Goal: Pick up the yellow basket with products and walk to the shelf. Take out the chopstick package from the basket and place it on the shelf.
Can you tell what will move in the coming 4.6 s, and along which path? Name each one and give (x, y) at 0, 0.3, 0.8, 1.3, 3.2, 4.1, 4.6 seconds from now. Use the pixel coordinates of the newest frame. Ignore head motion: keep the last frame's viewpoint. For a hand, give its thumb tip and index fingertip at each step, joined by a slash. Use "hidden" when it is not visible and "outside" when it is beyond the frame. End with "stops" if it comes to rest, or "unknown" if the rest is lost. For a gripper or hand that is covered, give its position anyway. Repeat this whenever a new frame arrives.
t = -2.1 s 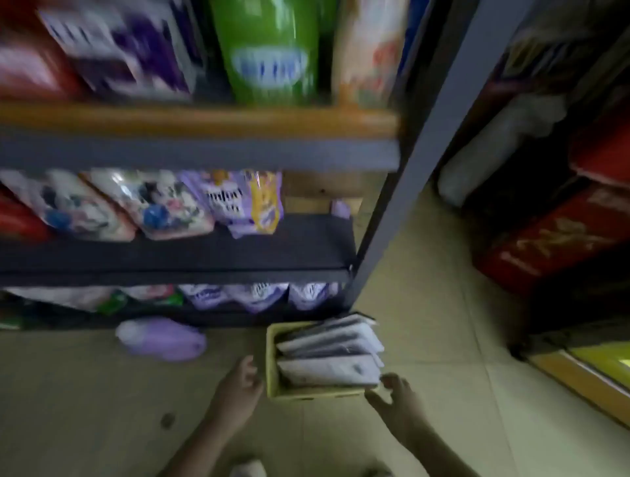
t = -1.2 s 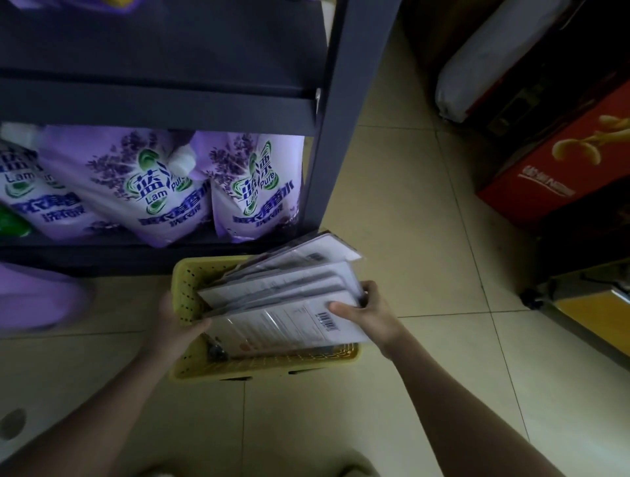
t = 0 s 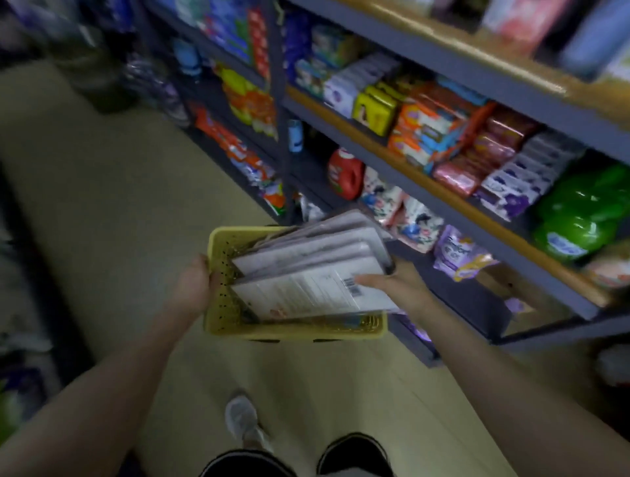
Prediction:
yellow plastic basket: (295, 283) (174, 230) (85, 119) (9, 51) (68, 28) (62, 28) (62, 28)
brown chopstick package: (313, 292) (191, 235) (103, 122) (22, 53) (61, 23) outside outside
left hand: (216, 269)/(206, 268) (96, 227)/(90, 227) (20, 125)/(18, 133) outside (61, 16)/(63, 22) outside outside
right hand: (351, 277)/(358, 263) (217, 208)/(231, 203) (113, 88)/(124, 90) (32, 25)/(35, 24) (64, 19)/(83, 34) (62, 3)/(71, 7) outside

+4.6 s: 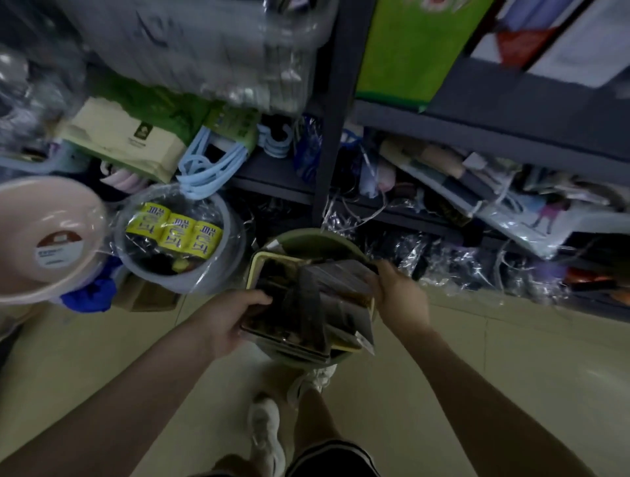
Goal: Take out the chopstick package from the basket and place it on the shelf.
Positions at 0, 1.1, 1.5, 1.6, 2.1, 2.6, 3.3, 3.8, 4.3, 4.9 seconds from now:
brown chopstick package: hidden hidden hidden hidden hidden hidden hidden hidden (307, 326) (298, 342)

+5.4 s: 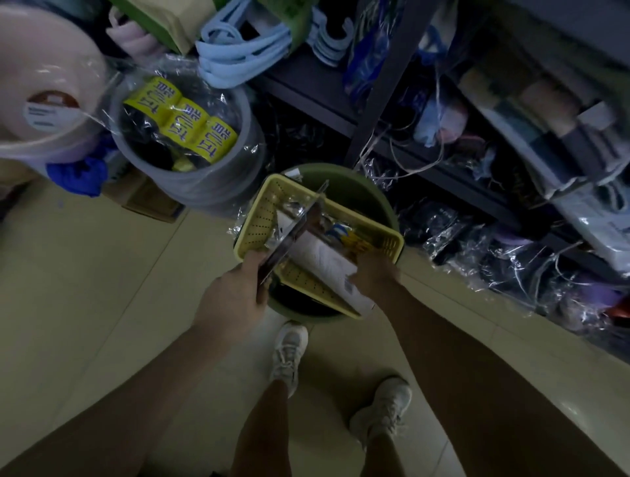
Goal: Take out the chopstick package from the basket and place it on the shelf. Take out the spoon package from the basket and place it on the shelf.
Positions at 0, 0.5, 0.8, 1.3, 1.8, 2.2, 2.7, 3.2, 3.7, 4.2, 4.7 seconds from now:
brown chopstick package: (293, 236) outside hidden hidden hidden hidden hidden hidden hidden hidden hidden
brown chopstick package: (325, 266) outside hidden hidden hidden hidden hidden hidden hidden hidden hidden
left hand: (268, 276)/(263, 247) (553, 337)/(558, 290) unknown
right hand: (350, 276)/(360, 273) outside unknown

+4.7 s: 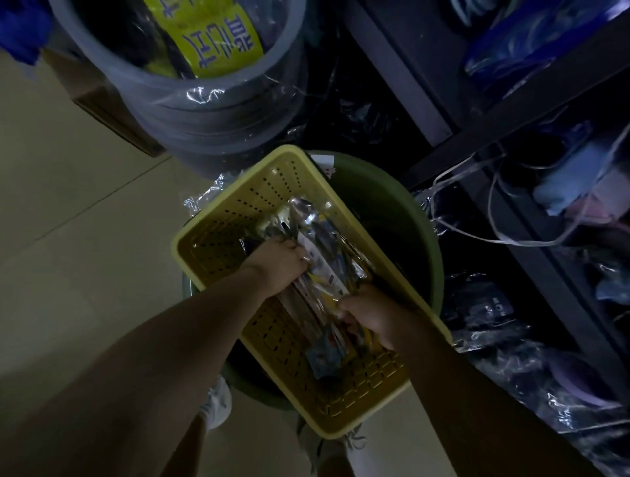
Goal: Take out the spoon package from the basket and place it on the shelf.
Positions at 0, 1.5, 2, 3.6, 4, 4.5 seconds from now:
yellow-carded spoon package: hidden hidden hidden hidden (300, 299) (336, 310)
bunch of mixed spoon packages: hidden hidden hidden hidden (346, 297) (351, 310)

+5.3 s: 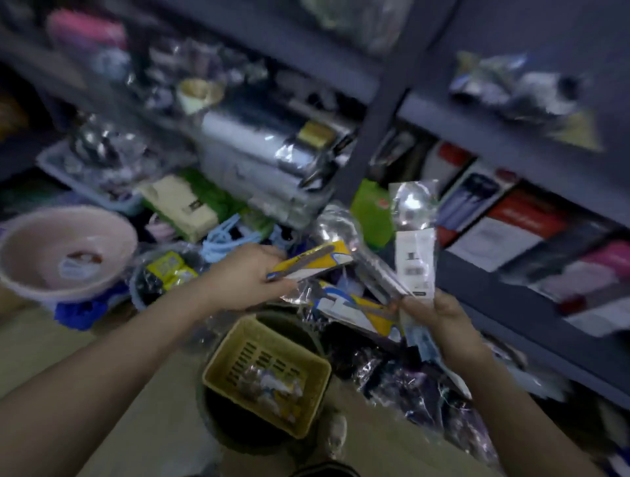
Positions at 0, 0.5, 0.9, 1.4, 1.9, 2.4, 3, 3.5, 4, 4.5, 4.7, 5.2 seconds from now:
yellow-carded spoon package: (305, 264) (495, 105) (537, 45) (540, 83) hidden hidden hidden hidden hidden (531, 84) (531, 84) hidden
bunch of mixed spoon packages: (394, 285) outside (606, 94) outside hidden hidden hidden hidden hidden (621, 118) (621, 118) hidden
bunch of yellow spoon packages: hidden hidden hidden hidden hidden (271, 382) (271, 383) (293, 364) (292, 336) (450, 211) outside outside
yellow-carded spoon package: hidden hidden hidden hidden hidden hidden hidden (274, 386) (277, 358) (336, 230) (423, 150) (587, 51)
left hand: (301, 280)/(277, 287) (516, 93)/(495, 116) (530, 29)/(520, 42) (533, 61)/(513, 37) (282, 274)/(285, 272) (239, 370)/(243, 365) (258, 373)/(275, 354) (264, 379)/(268, 360) (260, 354)/(257, 355) (313, 244)/(304, 248) (378, 182)/(404, 172) (584, 58)/(591, 49)
right hand: (393, 297)/(392, 309) outside (618, 57)/(592, 93) (578, 112)/(584, 91) (338, 271)/(348, 286) (273, 392)/(280, 373) (280, 400)/(282, 398) (304, 373)/(305, 369) (308, 351)/(308, 347) (445, 246)/(450, 234) (589, 170)/(599, 140) (601, 106)/(602, 126)

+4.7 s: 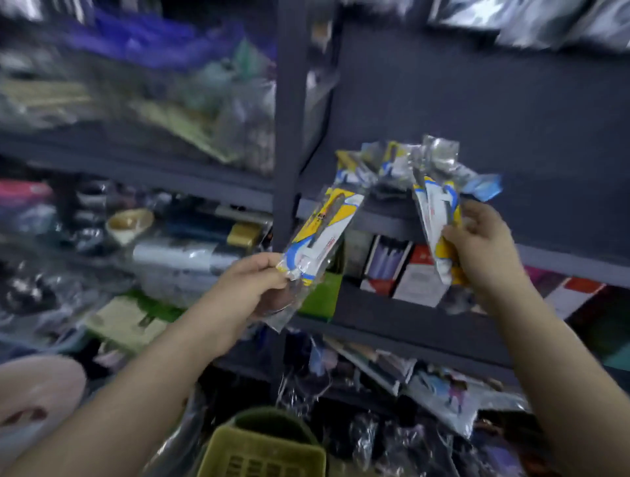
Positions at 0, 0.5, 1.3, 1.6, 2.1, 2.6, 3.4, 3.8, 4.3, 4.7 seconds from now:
bunch of yellow spoon packages: (438, 211) (477, 150) (522, 104) stops
yellow-carded spoon package: (313, 251) (413, 147) (381, 169) (398, 165) (386, 180) (424, 188) (343, 160) (358, 146) (362, 149) (339, 153)
yellow-carded spoon package: hidden hidden hidden hidden (389, 165) (406, 177) (383, 161) (369, 157) (364, 165) (361, 159)
left hand: (287, 284)/(302, 274) (412, 152)/(416, 144) (400, 177)/(382, 166) (414, 189)/(401, 155) (376, 178)/(360, 163) (393, 162)/(379, 139) (358, 149)/(352, 141) (367, 170)/(370, 151) (371, 150)/(360, 144) (343, 153)/(334, 151)
right hand: (445, 229)/(441, 208) (448, 170)/(454, 184) (391, 170)/(369, 157) (405, 174)/(384, 169) (389, 161)/(375, 142) (382, 176)/(388, 171) (376, 172)/(394, 166) (402, 139)/(391, 141) (373, 150)/(373, 143) (357, 162)/(345, 144)

